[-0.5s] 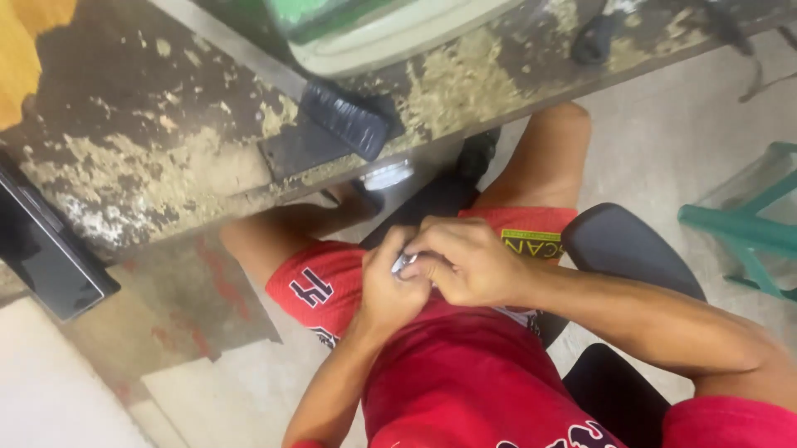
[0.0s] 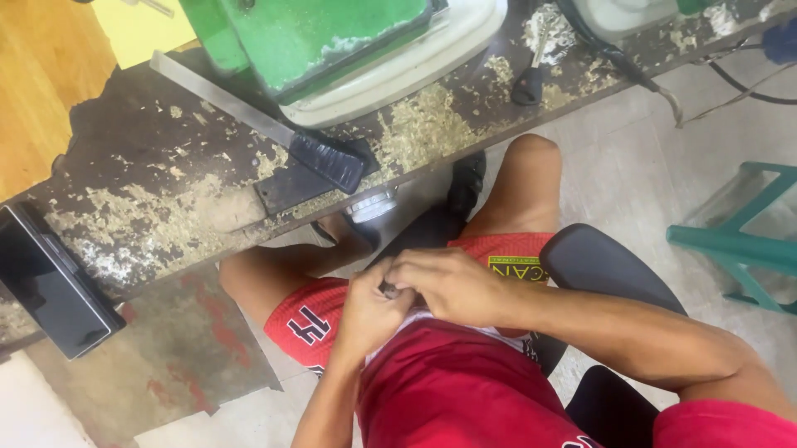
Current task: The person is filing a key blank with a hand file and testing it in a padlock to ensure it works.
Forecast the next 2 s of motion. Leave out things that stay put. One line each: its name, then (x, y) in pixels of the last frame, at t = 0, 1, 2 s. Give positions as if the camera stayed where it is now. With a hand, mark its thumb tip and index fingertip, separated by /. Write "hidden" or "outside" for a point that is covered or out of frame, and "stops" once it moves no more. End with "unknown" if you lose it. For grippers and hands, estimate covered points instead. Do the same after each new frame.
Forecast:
small metal padlock with key: (389, 287) (406, 267) (393, 272)
left hand: (407, 287)/(405, 283) (400, 263)/(390, 244) (406, 280)/(407, 239)
right hand: (398, 277)/(392, 288) (412, 257)/(428, 274) (389, 282)/(394, 279)

